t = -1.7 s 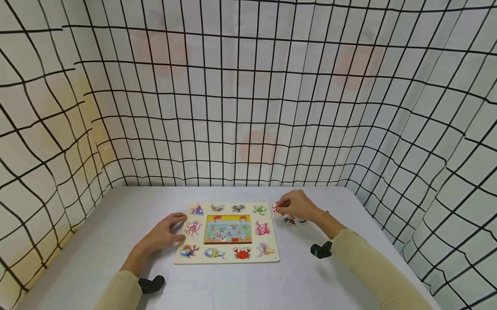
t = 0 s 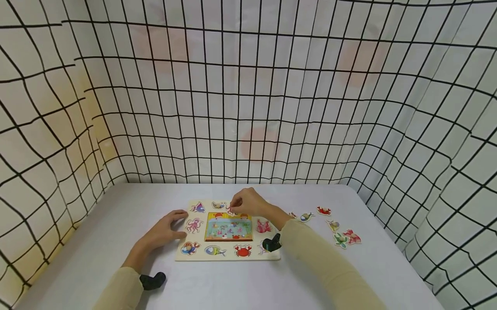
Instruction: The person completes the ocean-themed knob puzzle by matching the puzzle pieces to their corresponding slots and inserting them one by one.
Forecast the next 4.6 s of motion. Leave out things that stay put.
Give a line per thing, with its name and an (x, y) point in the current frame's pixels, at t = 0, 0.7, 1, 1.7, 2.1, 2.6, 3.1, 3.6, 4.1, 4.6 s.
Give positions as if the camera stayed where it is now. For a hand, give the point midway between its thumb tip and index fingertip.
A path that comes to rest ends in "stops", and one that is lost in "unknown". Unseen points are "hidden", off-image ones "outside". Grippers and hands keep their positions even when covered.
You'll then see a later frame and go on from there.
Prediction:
red octopus puzzle piece: (231, 209) (213, 216) (206, 218) (192, 227) stops
right hand: (234, 210) (216, 215) (209, 217) (195, 225) (195, 226) (195, 226) (198, 222) (207, 216) (222, 210) (242, 205)

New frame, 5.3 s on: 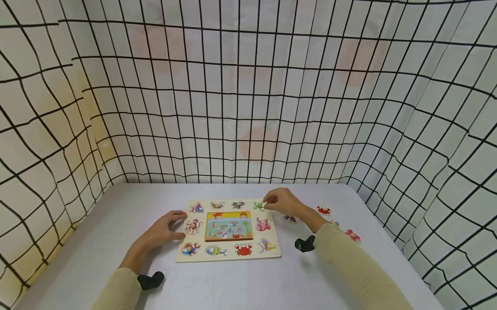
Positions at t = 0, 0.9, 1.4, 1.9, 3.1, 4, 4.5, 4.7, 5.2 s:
purple angelfish puzzle piece: (290, 219) (290, 217) (290, 217) (291, 212) (264, 200) (233, 202) (213, 202) (206, 203) (197, 207)
right hand: (267, 205) (290, 214) (291, 216) (291, 211) (267, 200) (237, 203) (217, 202) (211, 203) (202, 207)

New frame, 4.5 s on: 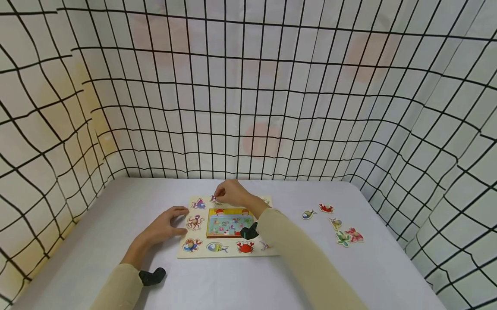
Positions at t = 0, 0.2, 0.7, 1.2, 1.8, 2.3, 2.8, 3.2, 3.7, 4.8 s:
purple angelfish puzzle piece: (215, 198) (208, 199) (199, 203) stops
right hand: (219, 199) (212, 200) (203, 203) (201, 205) (205, 201) (216, 195) (226, 194) (235, 194) (248, 193) (276, 195)

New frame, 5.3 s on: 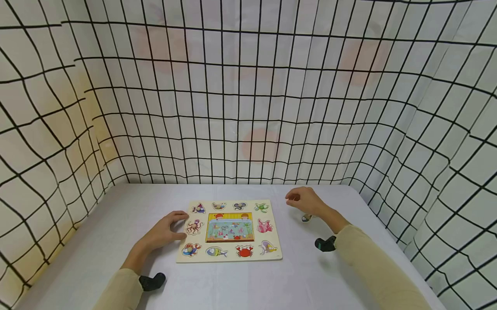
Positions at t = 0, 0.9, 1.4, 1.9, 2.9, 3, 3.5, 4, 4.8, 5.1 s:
blue and yellow striped fish puzzle piece: (306, 218) (306, 218) (307, 218) (306, 216) (294, 213) (292, 214) (280, 215) (269, 218) (242, 226) (237, 230)
right hand: (289, 200) (307, 214) (308, 218) (308, 215) (297, 214) (294, 215) (284, 216) (273, 220) (246, 228) (242, 232)

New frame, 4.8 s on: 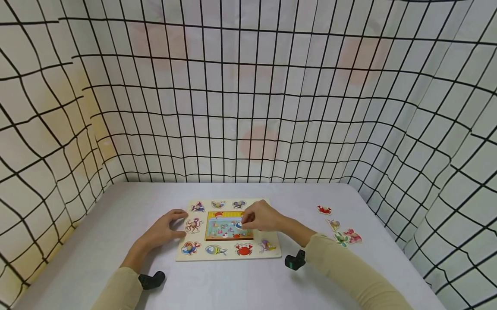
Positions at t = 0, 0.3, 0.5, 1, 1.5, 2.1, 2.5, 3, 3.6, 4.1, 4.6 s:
blue and yellow striped fish puzzle piece: (241, 225) (236, 229) (231, 232) (216, 244) (213, 249) stops
right hand: (246, 226) (241, 230) (236, 234) (222, 245) (218, 249) (216, 251) (216, 251) (219, 243) (236, 232) (255, 226) (272, 222)

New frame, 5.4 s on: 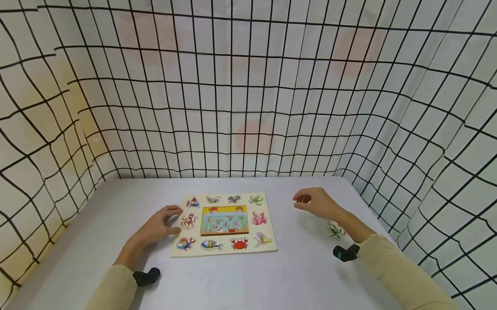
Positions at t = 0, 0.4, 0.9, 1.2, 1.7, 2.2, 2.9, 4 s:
red crab puzzle piece: (319, 203) (319, 203) (319, 203) (318, 201) (317, 201) (315, 201) (300, 200) (269, 213)
right hand: (297, 203) (308, 196) (318, 195) (319, 200) (319, 201) (318, 200) (302, 200) (272, 213)

